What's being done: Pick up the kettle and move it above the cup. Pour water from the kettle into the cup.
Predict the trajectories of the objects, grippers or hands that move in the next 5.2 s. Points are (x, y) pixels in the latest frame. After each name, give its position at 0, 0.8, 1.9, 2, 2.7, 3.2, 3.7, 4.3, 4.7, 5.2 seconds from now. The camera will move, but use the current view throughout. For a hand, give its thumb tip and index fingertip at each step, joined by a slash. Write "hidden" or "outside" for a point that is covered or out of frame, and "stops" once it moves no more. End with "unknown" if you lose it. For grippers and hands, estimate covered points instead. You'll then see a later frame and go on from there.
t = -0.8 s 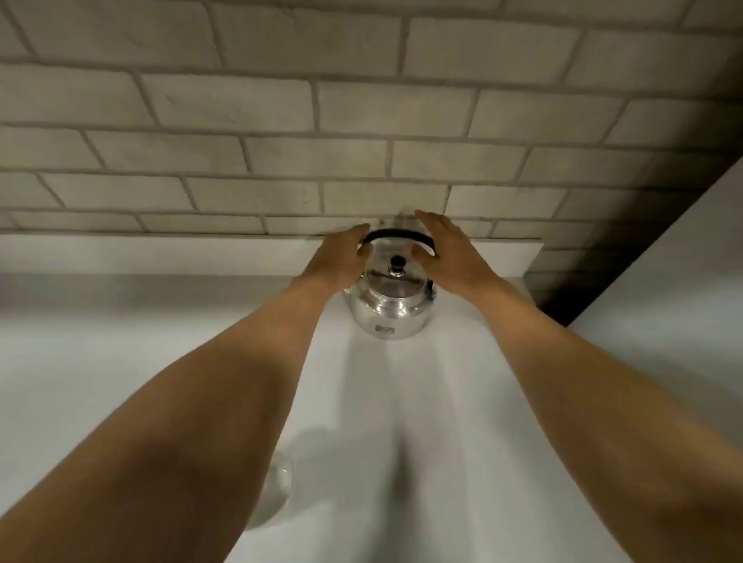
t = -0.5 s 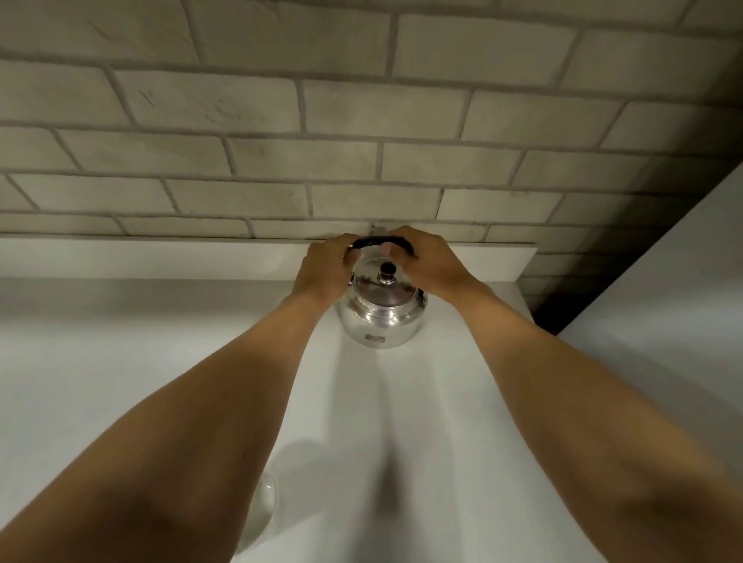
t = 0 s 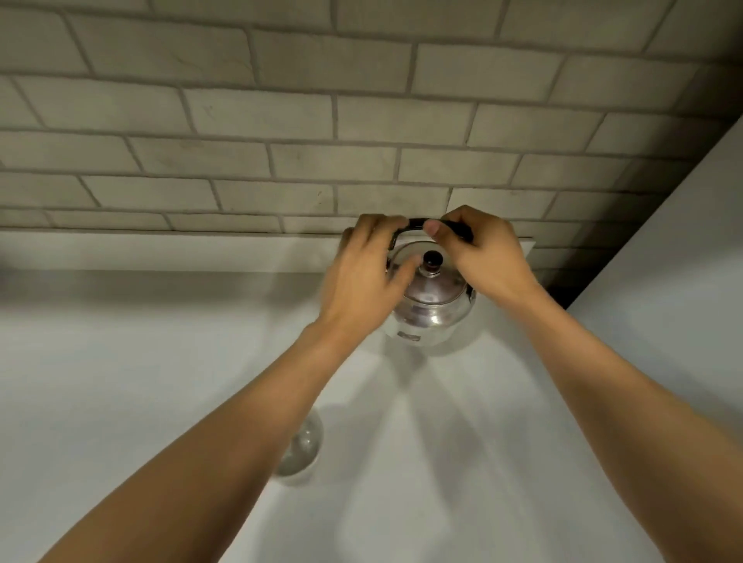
silver metal kettle with black handle: (426, 290) (453, 427) (421, 481) (421, 481) (429, 462) (436, 448) (431, 443) (434, 444) (427, 439) (427, 441)
left hand: (415, 259)/(404, 225) (452, 459)/(424, 386) (408, 500)/(376, 419) (409, 496)/(377, 416) (415, 473)/(382, 399) (419, 458)/(384, 389) (414, 452)/(380, 384) (415, 453)/(379, 389) (408, 453)/(371, 388) (405, 454)/(374, 388)
right hand: (431, 220)/(438, 236) (432, 352)/(439, 350) (285, 429)/(326, 403) (278, 429)/(321, 402) (265, 420)/(305, 390) (266, 406)/(298, 391) (252, 405)/(290, 394) (245, 414)/(290, 393) (238, 407)/(280, 382) (252, 402)/(291, 382)

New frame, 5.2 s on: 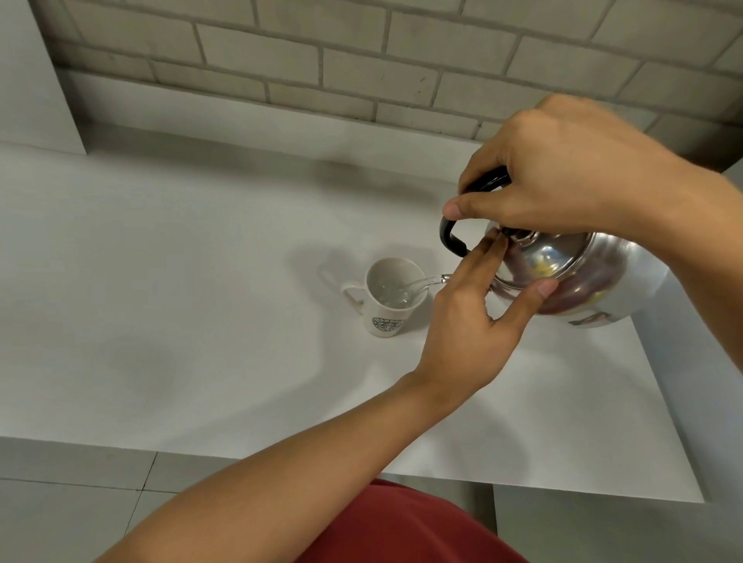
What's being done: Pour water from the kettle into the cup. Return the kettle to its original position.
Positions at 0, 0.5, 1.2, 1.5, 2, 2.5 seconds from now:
silver metal kettle with black handle: (570, 260) (545, 291) (561, 287) (537, 223) (482, 184) (473, 183)
left hand: (539, 276)/(508, 230) (541, 311)/(512, 257) (531, 224)/(539, 217) (504, 163)/(508, 165) (460, 129)/(469, 137) (453, 138)/(461, 134)
right hand: (442, 200)/(457, 202) (517, 214)/(515, 209) (607, 212)/(597, 205) (609, 191)/(602, 168) (530, 157)/(521, 148) (517, 164)/(511, 156)

